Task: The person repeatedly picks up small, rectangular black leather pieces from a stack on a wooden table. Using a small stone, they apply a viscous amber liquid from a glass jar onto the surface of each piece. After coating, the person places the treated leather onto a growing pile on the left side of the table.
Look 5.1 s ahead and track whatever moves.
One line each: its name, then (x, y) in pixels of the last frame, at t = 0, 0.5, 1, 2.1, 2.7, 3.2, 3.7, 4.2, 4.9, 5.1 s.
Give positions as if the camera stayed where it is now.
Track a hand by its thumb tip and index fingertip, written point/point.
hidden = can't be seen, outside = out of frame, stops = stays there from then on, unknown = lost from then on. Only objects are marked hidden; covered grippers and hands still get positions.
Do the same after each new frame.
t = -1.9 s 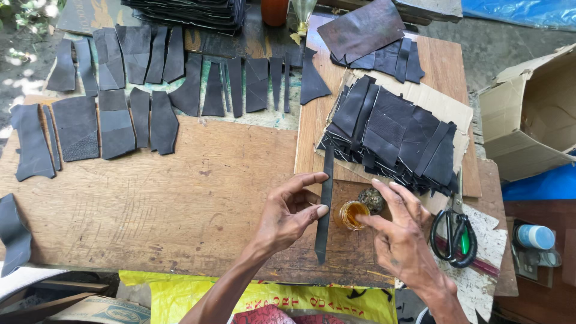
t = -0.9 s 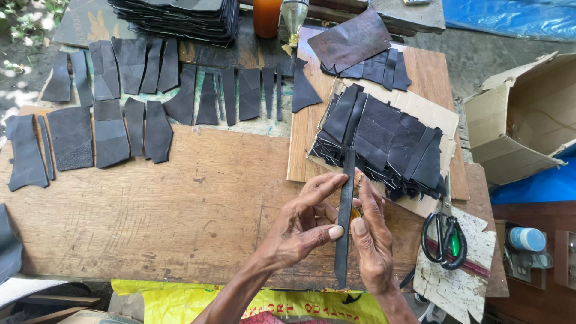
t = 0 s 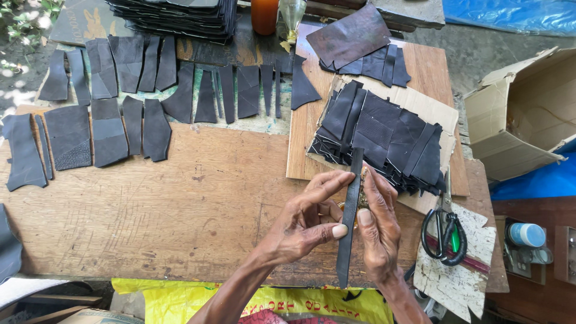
narrow black leather strip: (349, 216) (342, 199) (340, 194) (337, 181) (333, 178) (349, 197) (355, 204) (323, 176) (319, 172) (314, 164)
left hand: (346, 232)/(350, 176) (343, 216)/(338, 157) (340, 207)/(335, 162) (344, 215)/(329, 150) (340, 208)/(322, 148) (352, 236)/(342, 162) (353, 245)/(351, 167) (334, 213)/(311, 145) (333, 209)/(306, 143) (329, 196)/(293, 136)
right hand: (365, 213)/(367, 175) (355, 233)/(351, 207) (355, 229)/(351, 209) (380, 236)/(376, 222) (358, 239)/(352, 221) (369, 219)/(376, 183) (360, 214)/(366, 173) (369, 230)/(356, 226) (362, 231)/(352, 227) (385, 223)/(368, 229)

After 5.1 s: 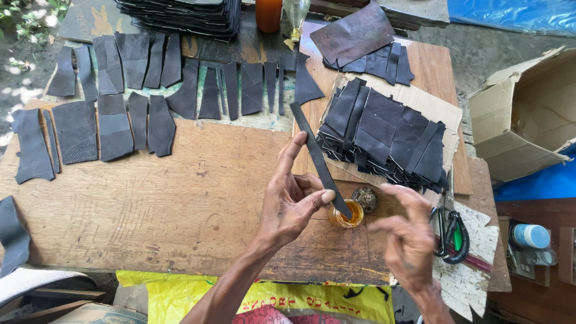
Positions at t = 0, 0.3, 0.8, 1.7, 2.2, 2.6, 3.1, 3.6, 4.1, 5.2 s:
narrow black leather strip: (320, 162) (322, 160) (356, 192) (338, 219) (344, 218) (344, 213) (345, 214) (340, 206) (334, 196) (345, 185)
left hand: (334, 193)/(298, 135) (344, 191)/(298, 135) (338, 227)/(323, 172) (339, 209)/(342, 175) (345, 218)/(345, 173) (344, 214)/(342, 165) (346, 214)/(344, 165) (341, 203)/(336, 153) (334, 198)/(333, 165) (348, 220)/(340, 152)
right hand: (388, 222)/(372, 227) (354, 216)/(399, 178) (387, 198)/(432, 140) (351, 208)/(361, 177) (359, 208)/(362, 174) (358, 216)/(356, 185) (363, 219)/(359, 189) (369, 234)/(351, 215) (366, 230)/(346, 223) (363, 229)/(353, 201)

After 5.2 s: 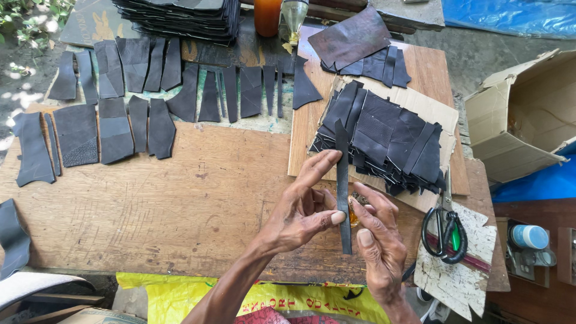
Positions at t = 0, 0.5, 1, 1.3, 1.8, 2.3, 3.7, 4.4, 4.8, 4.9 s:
narrow black leather strip: (343, 186) (341, 183) (336, 169) (336, 168) (338, 166) (347, 209) (276, 215) (4, 240) outside outside
left hand: (346, 222)/(338, 153) (346, 215)/(333, 149) (344, 208)/(325, 137) (344, 204)/(323, 134) (346, 202)/(327, 134) (342, 237)/(345, 168) (256, 213)/(257, 189) (7, 290)/outside (17, 295)/(16, 309) (16, 295)/(16, 309)
right hand: (362, 230)/(351, 202) (358, 238)/(352, 210) (370, 248)/(360, 203) (363, 244)/(355, 203) (361, 241)/(354, 200) (367, 228)/(360, 191) (300, 243)/(301, 172) (334, 210)/(339, 189) (338, 212)/(342, 198) (339, 212)/(344, 204)

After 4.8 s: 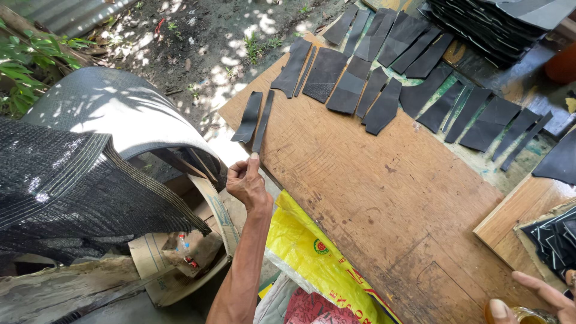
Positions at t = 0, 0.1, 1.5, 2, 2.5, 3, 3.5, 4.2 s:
narrow black leather strip: (264, 122) (261, 122) (302, 126) stops
left hand: (254, 156)/(248, 163) (254, 155)/(248, 163) (258, 149)/(261, 151) (526, 212)/(513, 219) outside outside outside outside
right hand: (497, 295)/(514, 288) (496, 297)/(510, 296) (538, 297)/(543, 282) outside outside outside outside outside

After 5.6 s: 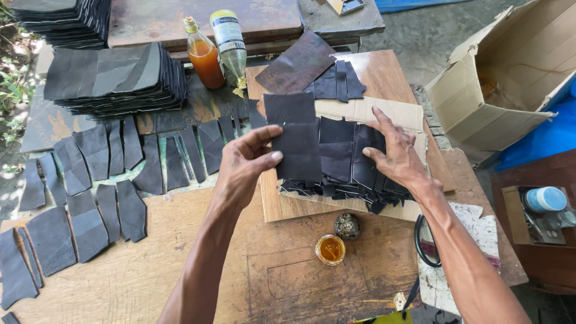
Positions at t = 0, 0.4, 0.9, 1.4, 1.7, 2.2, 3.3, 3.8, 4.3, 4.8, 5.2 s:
rectangular black leather piece: (293, 137) (275, 183) (288, 226) (291, 234) (298, 233) (316, 246) (312, 241) (316, 246) (306, 229) (304, 225) (299, 227)
left hand: (281, 157)/(277, 130) (260, 195)/(256, 179) (279, 240)/(274, 209) (292, 247)/(287, 216) (300, 251)/(291, 212) (317, 267)/(307, 219) (312, 263)/(303, 214) (314, 267)/(308, 216) (309, 249)/(294, 202) (306, 241)/(294, 205) (303, 242)/(296, 211)
right hand: (365, 152)/(379, 108) (383, 194)/(365, 181) (361, 262)/(336, 249) (349, 265)/(332, 252) (343, 260)/(341, 254) (331, 242)/(338, 202) (333, 244)/(324, 208) (341, 234)/(333, 192) (326, 268)/(319, 226) (344, 260)/(338, 248) (343, 269)/(334, 255)

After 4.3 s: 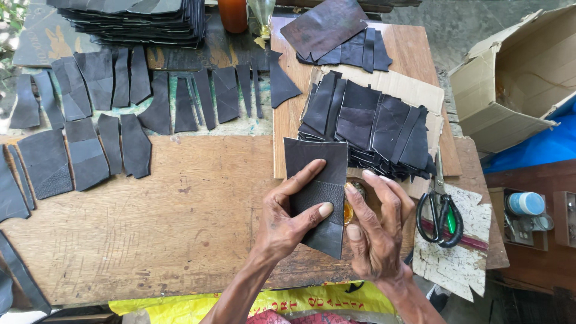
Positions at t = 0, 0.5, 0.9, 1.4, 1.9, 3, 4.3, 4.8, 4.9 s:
rectangular black leather piece: (317, 195) (314, 192) (310, 193) (311, 191) (314, 188) (319, 189) (307, 181) stops
left hand: (333, 209)/(321, 163) (328, 202)/(318, 166) (323, 204)/(317, 174) (325, 207)/(317, 171) (335, 209)/(322, 164) (337, 212)/(327, 166) (326, 200)/(317, 169) (331, 207)/(320, 170) (334, 207)/(323, 168)
right hand: (355, 226)/(349, 188) (353, 229)/(349, 216) (350, 237)/(345, 222) (347, 234)/(350, 224) (351, 236)/(346, 196) (357, 219)/(350, 180) (359, 236)/(341, 212) (357, 237)/(356, 214) (352, 238)/(355, 209)

